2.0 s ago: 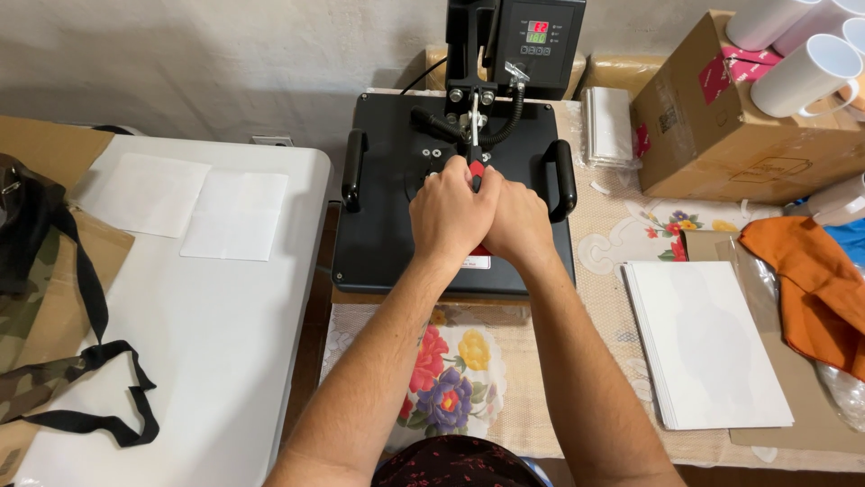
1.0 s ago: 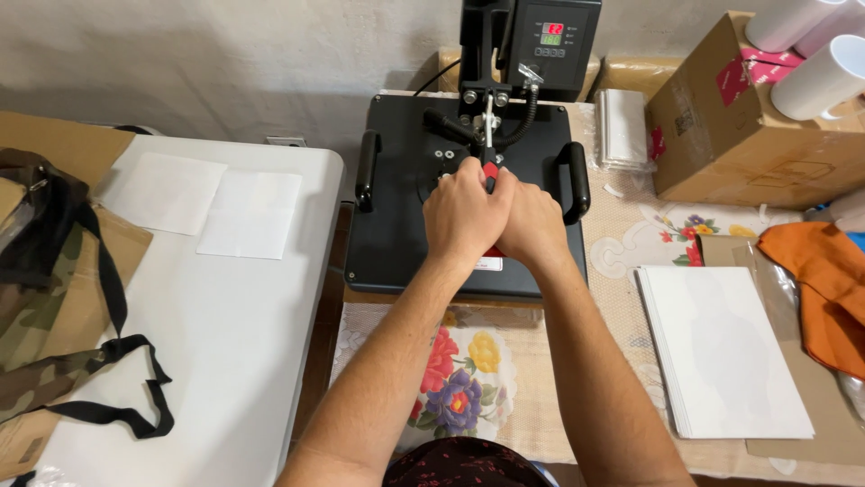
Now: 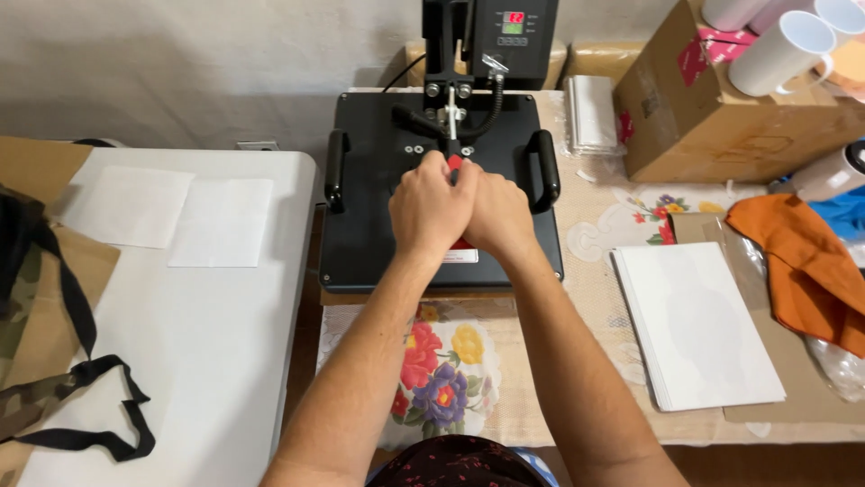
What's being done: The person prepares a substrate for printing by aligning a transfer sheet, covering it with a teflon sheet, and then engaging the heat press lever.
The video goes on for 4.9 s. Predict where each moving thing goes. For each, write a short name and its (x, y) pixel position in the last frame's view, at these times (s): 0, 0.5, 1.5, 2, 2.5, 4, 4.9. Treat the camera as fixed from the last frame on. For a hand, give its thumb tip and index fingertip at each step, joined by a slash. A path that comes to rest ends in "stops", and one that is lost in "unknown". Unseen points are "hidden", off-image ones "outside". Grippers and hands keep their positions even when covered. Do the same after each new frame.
left hand: (468, 164)/(451, 186) (466, 166)/(451, 193) (448, 160)/(437, 189) (462, 155)/(449, 181) (468, 155)/(452, 178) stops
right hand: (454, 197)/(470, 185) (448, 197)/(463, 191) (446, 191)/(453, 192) (449, 185)/(466, 184) (454, 191)/(467, 183) (450, 197)/(462, 187) (441, 193)/(457, 185)

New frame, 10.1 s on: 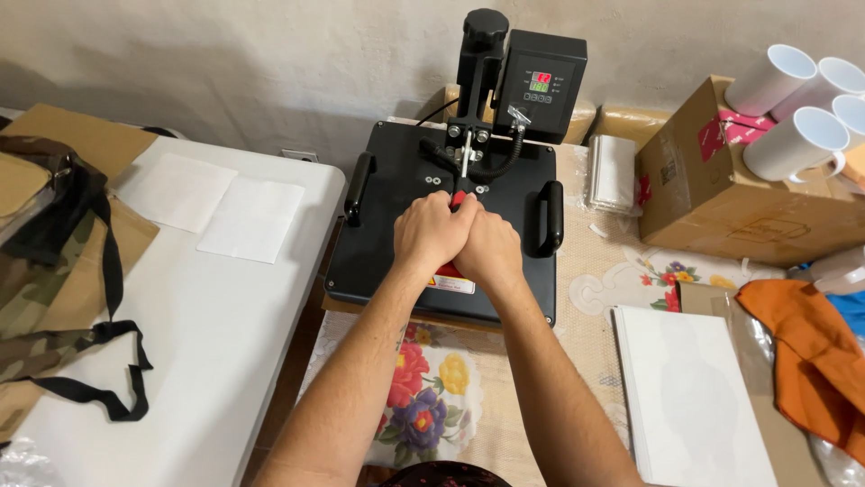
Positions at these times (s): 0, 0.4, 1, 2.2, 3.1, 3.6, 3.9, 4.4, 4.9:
left hand: (475, 199)/(454, 212) (477, 199)/(454, 214) (479, 194)/(457, 209) (469, 199)/(448, 218) (474, 202)/(450, 222) (476, 204)/(457, 228) (473, 203)/(467, 203) (463, 217)/(440, 200) (445, 237)/(461, 205)
right hand: (453, 231)/(468, 226) (454, 231)/(468, 224) (452, 229)/(468, 221) (452, 222)/(459, 221) (626, 384)/(664, 377) (625, 264)/(678, 252) (414, 217)/(424, 176) (419, 204)/(414, 210) (392, 265)/(396, 256)

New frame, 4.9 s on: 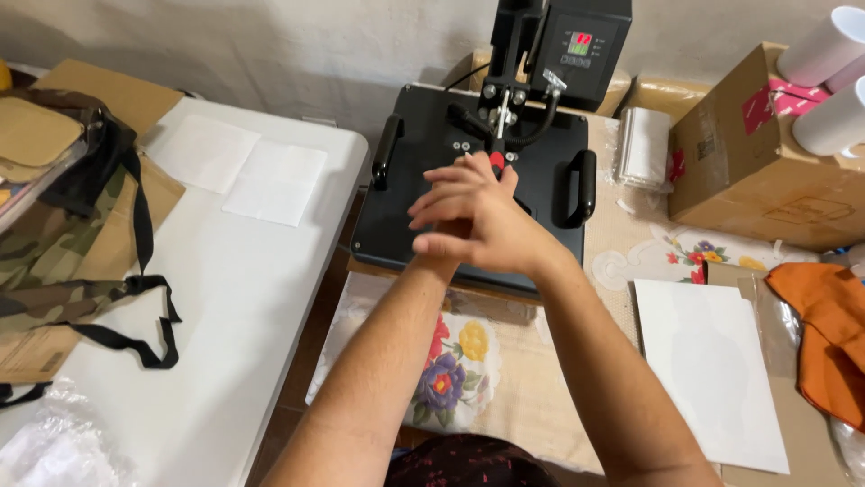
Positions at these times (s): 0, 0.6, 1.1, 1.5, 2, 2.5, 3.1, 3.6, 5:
left hand: (468, 197)/(486, 164) (500, 172)/(477, 181) (492, 166)/(490, 177) (497, 162)/(490, 181) (503, 157)/(490, 183) (494, 167)/(490, 182) (483, 175)/(485, 183) (482, 175)/(485, 183) (506, 174)/(499, 190)
right hand: (419, 214)/(422, 207) (396, 195)/(407, 188) (479, 128)/(484, 127) (468, 133)/(498, 131) (471, 133)/(499, 131) (472, 134)/(493, 131) (469, 135)/(473, 147) (470, 135)/(473, 147) (481, 131)/(482, 141)

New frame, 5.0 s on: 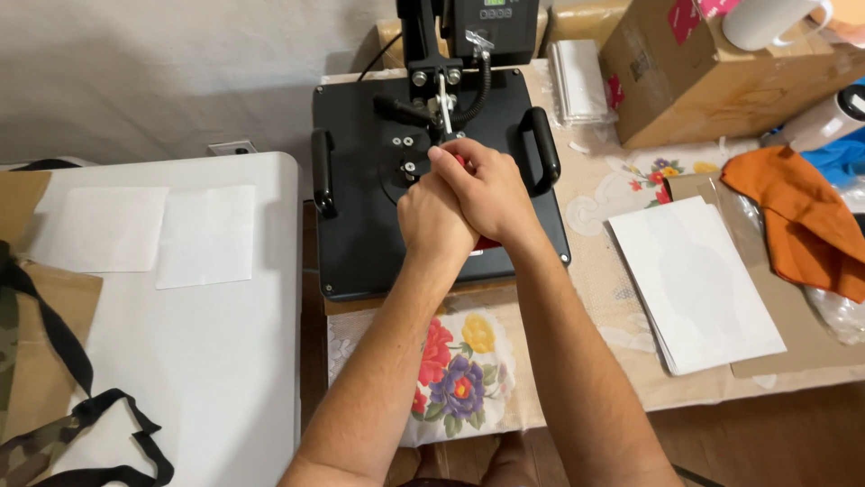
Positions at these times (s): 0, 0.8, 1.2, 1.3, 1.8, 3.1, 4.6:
left hand: (468, 183)/(464, 199) (454, 175)/(453, 175) (438, 165)/(442, 171) (438, 165)/(444, 175) (440, 163)/(447, 173) (419, 163)/(434, 145) (428, 149)/(434, 170)
right hand: (429, 149)/(430, 153) (429, 142)/(430, 150) (427, 146)/(425, 157) (427, 147)/(425, 160) (426, 148)/(428, 162) (426, 150)/(434, 145) (444, 208)/(447, 208)

